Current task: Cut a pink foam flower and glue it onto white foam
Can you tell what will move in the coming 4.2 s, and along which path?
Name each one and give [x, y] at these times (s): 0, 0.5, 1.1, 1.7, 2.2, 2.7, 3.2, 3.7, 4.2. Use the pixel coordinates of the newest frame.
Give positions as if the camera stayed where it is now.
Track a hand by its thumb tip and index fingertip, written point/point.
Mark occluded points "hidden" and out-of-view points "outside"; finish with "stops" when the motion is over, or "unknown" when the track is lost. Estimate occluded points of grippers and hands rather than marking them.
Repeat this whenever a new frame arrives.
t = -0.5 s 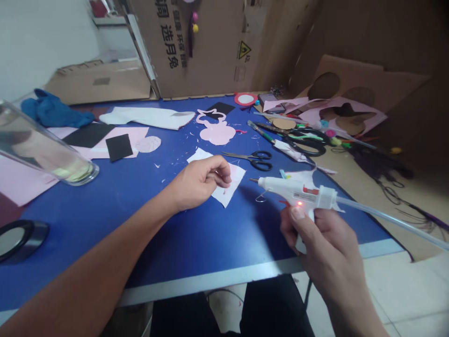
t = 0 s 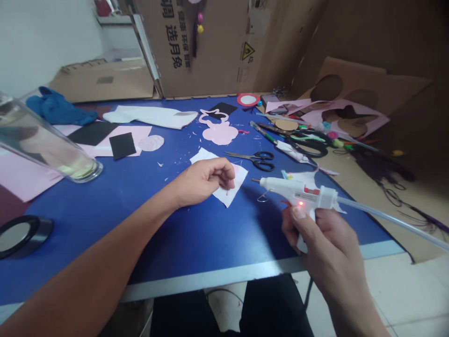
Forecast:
white hot glue gun: [300, 193] [300, 193] [296, 196] [282, 201] [277, 202] [275, 201] [273, 200] [269, 199] [269, 200]
left hand: [216, 187]/[232, 181] [219, 189]/[232, 183] [230, 179]/[230, 173] [227, 199]/[237, 185] [227, 189]/[234, 185] [227, 197]/[236, 187] [228, 188]/[235, 184] [227, 188]/[235, 185] [221, 189]/[234, 185]
right hand: [292, 204]/[293, 237] [292, 205]/[291, 234] [288, 206]/[291, 238] [275, 213]/[278, 231] [272, 215]/[272, 228] [269, 213]/[271, 229] [266, 212]/[269, 226] [263, 212]/[265, 223] [263, 214]/[267, 226]

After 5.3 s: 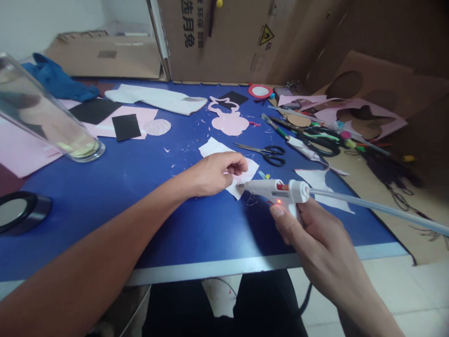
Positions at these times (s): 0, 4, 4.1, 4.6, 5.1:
white hot glue gun: [279, 192] [321, 202] stops
white foam sheet: [236, 178] [241, 175] [242, 175] [245, 168] [245, 168]
small pink foam flower: [234, 176] [239, 174] [239, 174] [240, 164] [240, 164]
left hand: [228, 179]/[244, 177] [237, 181]/[244, 173] [237, 185]/[245, 174] [232, 162]/[239, 154] [218, 140]/[221, 130]
right hand: [272, 206]/[288, 232] [309, 215]/[296, 235] [310, 215]/[297, 235] [312, 214]/[296, 233] [310, 216]/[293, 233]

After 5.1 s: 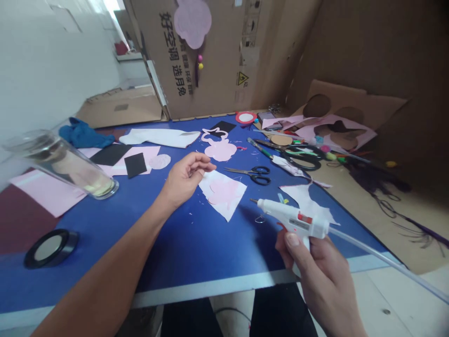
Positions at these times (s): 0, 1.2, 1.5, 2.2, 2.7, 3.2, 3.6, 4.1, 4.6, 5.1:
white hot glue gun: [295, 220] [289, 219] [291, 220] [290, 218] [290, 219] [291, 219] [291, 219] [285, 217] [251, 200] [247, 199]
white foam sheet: [224, 194] [222, 197] [213, 201] [208, 211] [207, 213] [212, 209] stops
small pink foam flower: [223, 189] [220, 192] [210, 196] [209, 199] [210, 200] [211, 196] [211, 198] [212, 193] [211, 190] [212, 189]
left hand: [207, 172]/[209, 163] [196, 187]/[212, 180] [181, 203]/[197, 195] [181, 218]/[198, 208] [196, 197]/[211, 193] [202, 199]/[214, 191] [205, 207]/[216, 191] [202, 200]/[217, 192] [200, 195]/[211, 184] [205, 191]/[212, 185]
right hand: [286, 233]/[280, 250] [286, 232]/[276, 247] [287, 233]/[278, 250] [286, 235]/[279, 249] [284, 236]/[277, 247] [284, 234]/[279, 249] [281, 235]/[276, 247] [277, 232]/[274, 246] [247, 211]/[248, 220] [242, 208]/[244, 216]

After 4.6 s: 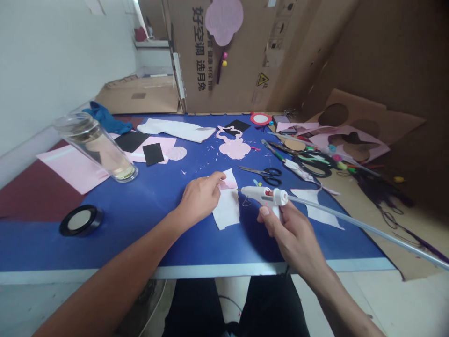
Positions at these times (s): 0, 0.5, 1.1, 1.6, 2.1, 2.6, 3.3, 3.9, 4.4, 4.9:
white hot glue gun: [266, 197] [263, 196] [254, 189] [252, 187] [254, 188] [254, 188] [255, 192] [255, 194] [266, 194] [292, 200]
left hand: [215, 187]/[226, 179] [220, 185]/[226, 179] [219, 184]/[224, 177] [219, 185]/[224, 176] [219, 185]/[224, 176] [219, 185]/[225, 176] [220, 185]/[225, 177] [220, 185]/[225, 178] [223, 189]/[229, 182] [224, 196]/[232, 188]
right hand: [263, 206]/[261, 215] [257, 203]/[256, 211] [248, 196]/[251, 205] [246, 195]/[249, 201] [247, 197]/[249, 202] [248, 195]/[248, 198] [248, 199]/[249, 204] [250, 202]/[249, 204] [258, 203]/[260, 212] [283, 206]/[282, 225]

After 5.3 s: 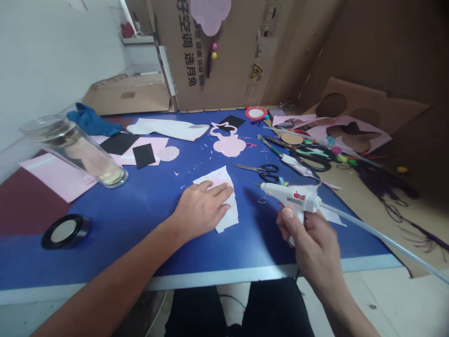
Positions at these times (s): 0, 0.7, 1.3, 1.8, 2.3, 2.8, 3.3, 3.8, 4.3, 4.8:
white hot glue gun: [293, 198] [296, 198] [297, 195] [298, 195] [300, 194] [270, 179] [255, 191] stops
white foam sheet: [226, 201] [226, 201] [227, 192] [229, 195] [227, 194] [221, 197] [210, 203] [204, 205] stops
small pink foam flower: [222, 185] [223, 185] [210, 184] [220, 185] [219, 186] [212, 188] [205, 193] [203, 193] stops
left hand: [227, 203]/[233, 193] [224, 205]/[232, 189] [215, 183]/[220, 174] [211, 179]/[220, 168] [216, 174]/[219, 159] [204, 186]/[210, 172] [197, 191]/[201, 177] [197, 192]/[196, 176] stops
right hand: [284, 207]/[283, 226] [286, 206]/[282, 225] [286, 204]/[282, 224] [286, 204]/[276, 216] [288, 202]/[278, 212] [266, 184]/[262, 185] [277, 209]/[273, 204] [208, 200]/[216, 202] [214, 194]/[221, 197] [214, 200]/[220, 203]

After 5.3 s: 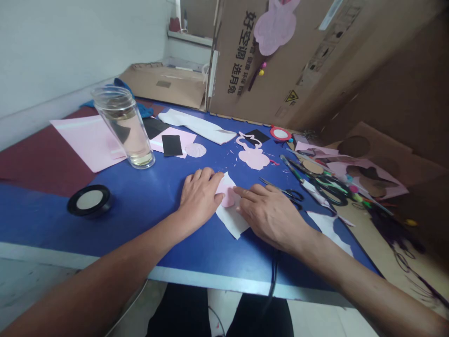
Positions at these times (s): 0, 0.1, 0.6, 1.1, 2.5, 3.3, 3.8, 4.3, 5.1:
white hot glue gun: [290, 207] [290, 207] [290, 207] [290, 207] [290, 207] [294, 210] [329, 228] [301, 230] [279, 227]
left hand: [219, 194]/[223, 178] [219, 193]/[222, 178] [219, 193]/[222, 178] [219, 168]/[221, 159] [233, 238]/[238, 231] [283, 234]/[276, 227] [276, 236]/[276, 226] [224, 208]/[227, 205] [219, 199]/[226, 206]
right hand: [241, 207]/[239, 206] [238, 208]/[238, 207] [235, 201]/[235, 203] [258, 180]/[255, 179] [275, 312]/[249, 304] [312, 238]/[289, 227] [314, 232]/[293, 226] [289, 237]/[286, 263] [272, 235]/[264, 241]

